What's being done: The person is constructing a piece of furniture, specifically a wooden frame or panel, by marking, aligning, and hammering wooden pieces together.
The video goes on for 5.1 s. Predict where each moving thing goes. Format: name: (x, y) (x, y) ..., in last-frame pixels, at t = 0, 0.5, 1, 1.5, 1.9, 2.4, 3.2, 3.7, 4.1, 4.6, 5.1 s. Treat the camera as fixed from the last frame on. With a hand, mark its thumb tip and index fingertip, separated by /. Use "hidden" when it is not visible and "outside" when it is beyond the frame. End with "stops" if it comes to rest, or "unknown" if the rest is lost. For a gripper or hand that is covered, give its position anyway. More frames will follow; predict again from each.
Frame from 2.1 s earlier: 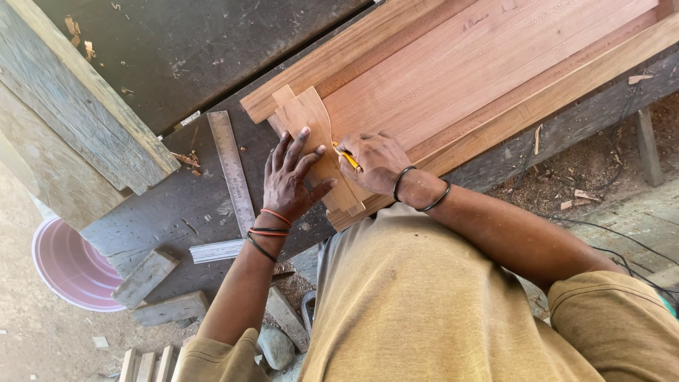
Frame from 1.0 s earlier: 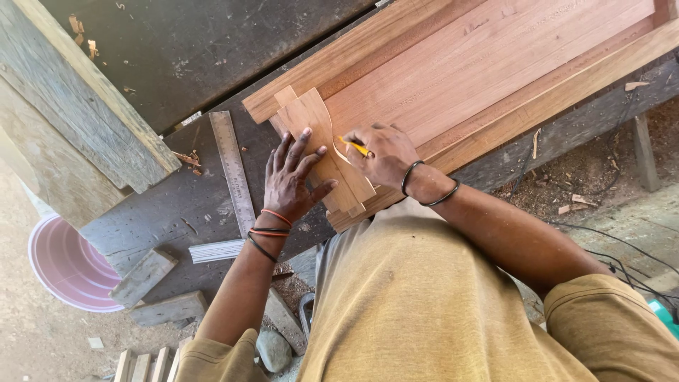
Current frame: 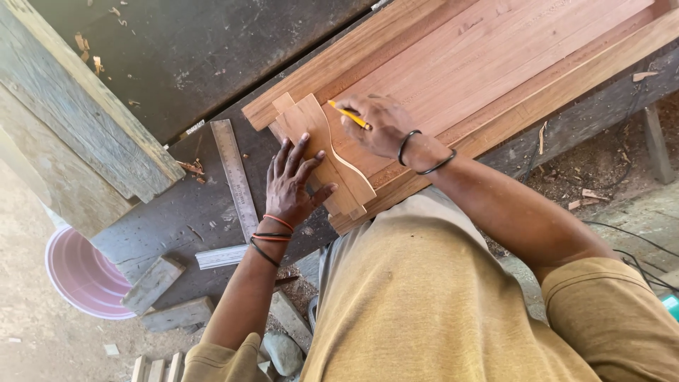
yellow pencil: (350, 116) (354, 142) (351, 139) (350, 159) (370, 169) (374, 173) (366, 160) (364, 169) (355, 163) (370, 174) (357, 164)
right hand: (343, 120)/(341, 107) (342, 145)/(342, 132) (343, 143)/(342, 132) (343, 162)/(343, 153) (366, 179)/(364, 170) (367, 180)/(364, 170) (362, 171)/(354, 156) (361, 176)/(356, 164) (352, 170)/(342, 157) (368, 181)/(362, 170) (354, 170)/(345, 158)

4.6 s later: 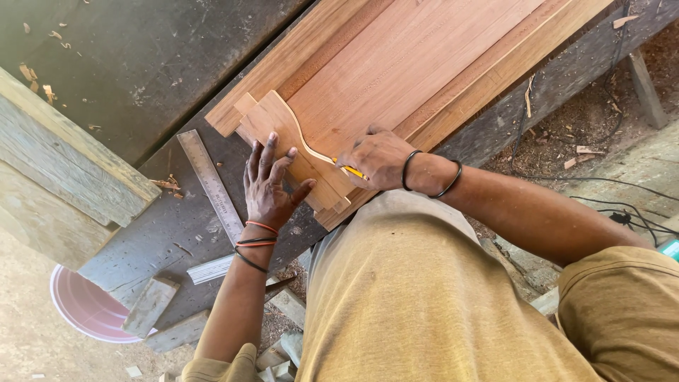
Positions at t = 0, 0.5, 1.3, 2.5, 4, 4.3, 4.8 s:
yellow pencil: (351, 170) (336, 161) (351, 166) (372, 180) (409, 190) (436, 193) (485, 151)
curved wooden template piece: (294, 153) (293, 152) (292, 151) (291, 149) (252, 186) (259, 207) (278, 179)
left hand: (314, 182)/(292, 154) (314, 182)/(292, 152) (314, 181)/(291, 152) (312, 178)/(288, 150) (271, 199)/(214, 179) (269, 218)/(226, 199) (286, 195)/(252, 171)
right hand: (349, 176)/(343, 166) (334, 168)/(324, 157) (347, 175)/(339, 163) (367, 187)/(360, 175) (397, 178)/(399, 181) (433, 199)/(426, 199) (462, 181)/(462, 163)

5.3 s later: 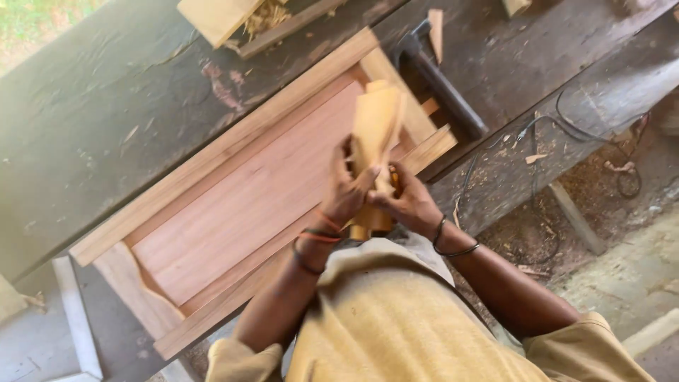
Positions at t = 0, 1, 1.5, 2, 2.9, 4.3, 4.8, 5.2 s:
yellow pencil: (394, 176) outside (575, 7) outside stops
curved wooden template piece: (377, 143) (505, 24) stops
wooden framed panel: (263, 193) (263, 193) (263, 193) (263, 193) (296, 184) (305, 187) (290, 188) (273, 186)
left hand: (374, 166)/(352, 137) (265, 295)/(250, 300) unknown
right hand: (370, 195)/(380, 165) outside (576, 8)/(580, 6) outside (406, 113)/(428, 89) (449, 106)/(459, 107) (448, 97)/(455, 96) (435, 91)/(446, 89)

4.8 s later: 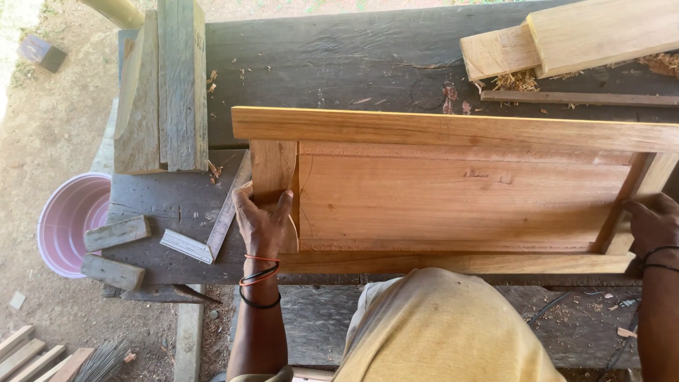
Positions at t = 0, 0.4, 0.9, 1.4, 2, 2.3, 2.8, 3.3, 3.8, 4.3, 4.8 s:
wooden framed panel: (456, 195) (449, 185) (440, 171) (441, 183) (620, 199) (616, 206) (643, 210) (671, 213) (649, 205) (644, 195) (644, 196)
claw hammer: (649, 193) (649, 193) (649, 193) (649, 193) (649, 193) (637, 194) outside outside outside outside outside
left hand: (289, 191)/(254, 186) (280, 187)/(245, 185) (268, 191)/(233, 177) (275, 199)/(226, 183) (640, 205)/outside (677, 199)/(655, 165) outside/(674, 163) outside (669, 180)/outside (663, 187)/outside (664, 189)/outside
right hand: (623, 202)/(631, 205) (620, 190)/(630, 194) (625, 181)/(636, 177) (615, 190)/(621, 183) (621, 208)/(650, 193) (629, 232)/(650, 212) (674, 229)/(667, 222) outside/(674, 230) outside outside/(678, 230) outside/(665, 232)

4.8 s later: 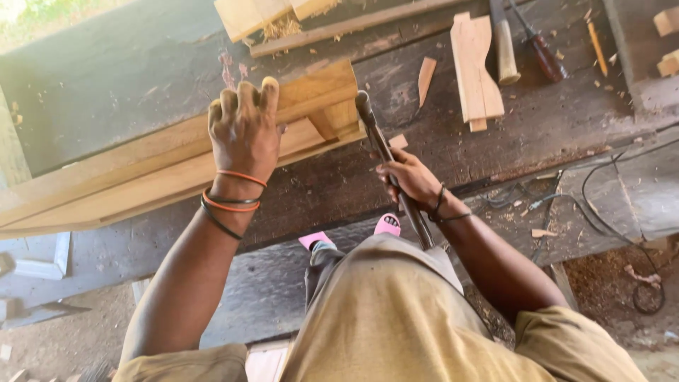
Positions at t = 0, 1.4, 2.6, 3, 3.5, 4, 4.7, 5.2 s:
wooden framed panel: (175, 156) (180, 167) (169, 166) (167, 172) (173, 175) stops
claw hammer: (389, 164) (398, 177) (393, 62) (372, 64) (465, 149) (451, 179) (449, 178) (446, 175)
left hand: (285, 127)/(271, 89) (274, 108)/(281, 86) (265, 100)/(268, 87) (271, 114)/(267, 92) (246, 151)/(202, 107) (170, 211)/(68, 232) (257, 217)/(216, 199) (208, 179)/(129, 153)
right hand: (380, 170)/(371, 156) (389, 175)/(377, 162) (417, 91)/(409, 37) (398, 95)/(374, 34) (450, 150)/(458, 144) (440, 182)/(448, 169) (437, 180)/(455, 160) (437, 178)/(454, 161)

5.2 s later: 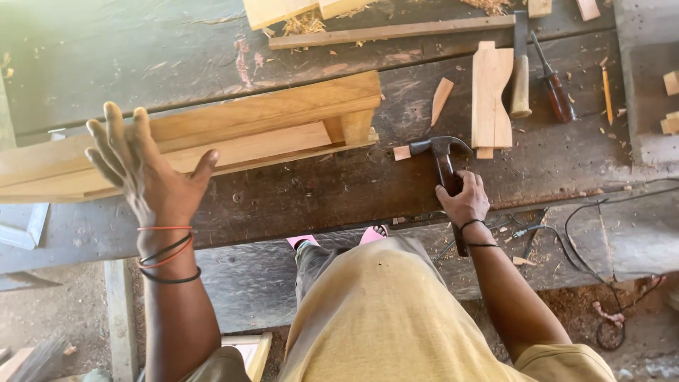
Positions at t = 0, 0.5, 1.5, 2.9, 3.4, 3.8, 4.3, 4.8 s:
wooden framed panel: (180, 140) (185, 137) (191, 121) (173, 131) (180, 146) (179, 149) (181, 151) (199, 148)
claw hammer: (449, 186) (451, 183) (462, 187) (458, 194) (406, 183) (418, 190) stops
left hand: (217, 150)/(138, 109) (210, 144)/(143, 112) (215, 86)/(165, 38) (212, 95)/(159, 54) (241, 134)/(210, 97) (242, 144)/(225, 112) (246, 144)/(229, 112) (362, 213)/(362, 203)
right hand: (439, 188)/(459, 174) (441, 185)/(461, 172) (448, 186)/(469, 175) (443, 185)/(457, 185) (398, 161)/(393, 146) (402, 169)/(398, 143) (400, 175)/(398, 145) (403, 175)/(402, 149)

